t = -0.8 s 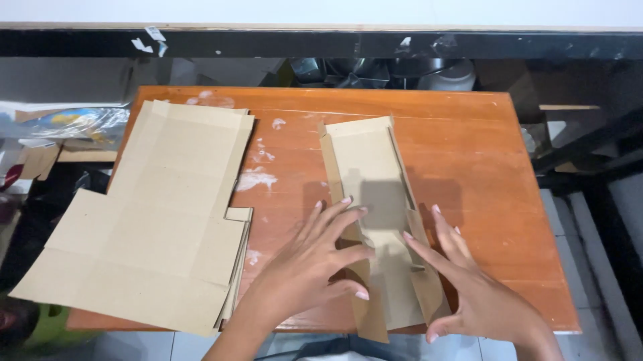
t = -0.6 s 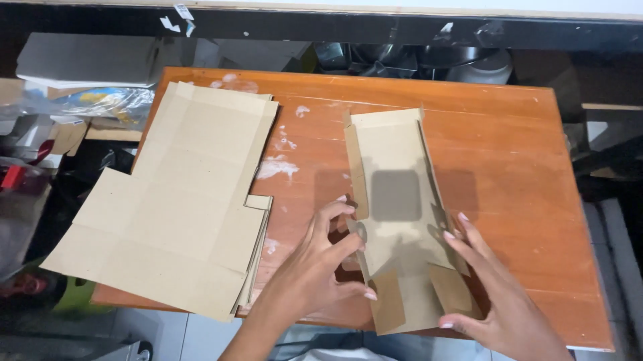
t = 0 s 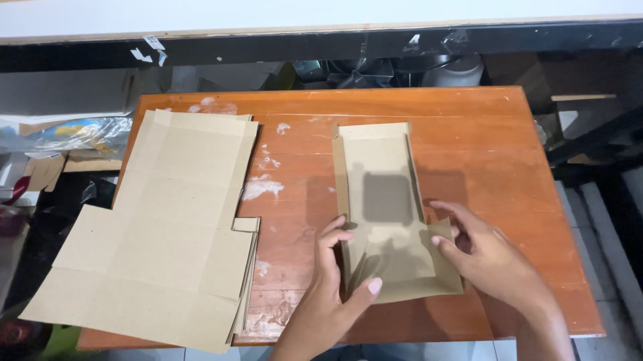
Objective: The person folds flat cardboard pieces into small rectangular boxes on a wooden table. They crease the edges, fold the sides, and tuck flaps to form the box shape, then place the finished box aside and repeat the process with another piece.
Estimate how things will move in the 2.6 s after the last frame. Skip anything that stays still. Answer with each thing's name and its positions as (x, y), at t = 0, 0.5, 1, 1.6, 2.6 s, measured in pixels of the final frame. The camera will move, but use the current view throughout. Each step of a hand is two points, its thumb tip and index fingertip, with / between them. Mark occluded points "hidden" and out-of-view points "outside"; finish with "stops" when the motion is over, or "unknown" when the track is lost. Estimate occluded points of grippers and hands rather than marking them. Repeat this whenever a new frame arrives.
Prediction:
brown cardboard box blank: (387, 216) (386, 207) (402, 222) (399, 232) (403, 249)
left hand: (375, 282)/(355, 239) (346, 239)/(321, 191) (364, 218)/(353, 215) (346, 217)/(358, 199) (359, 266)/(354, 214)
right hand: (438, 239)/(429, 206) (443, 246)/(433, 178) (422, 223)/(424, 219) (455, 206)/(441, 191) (475, 247)/(480, 243)

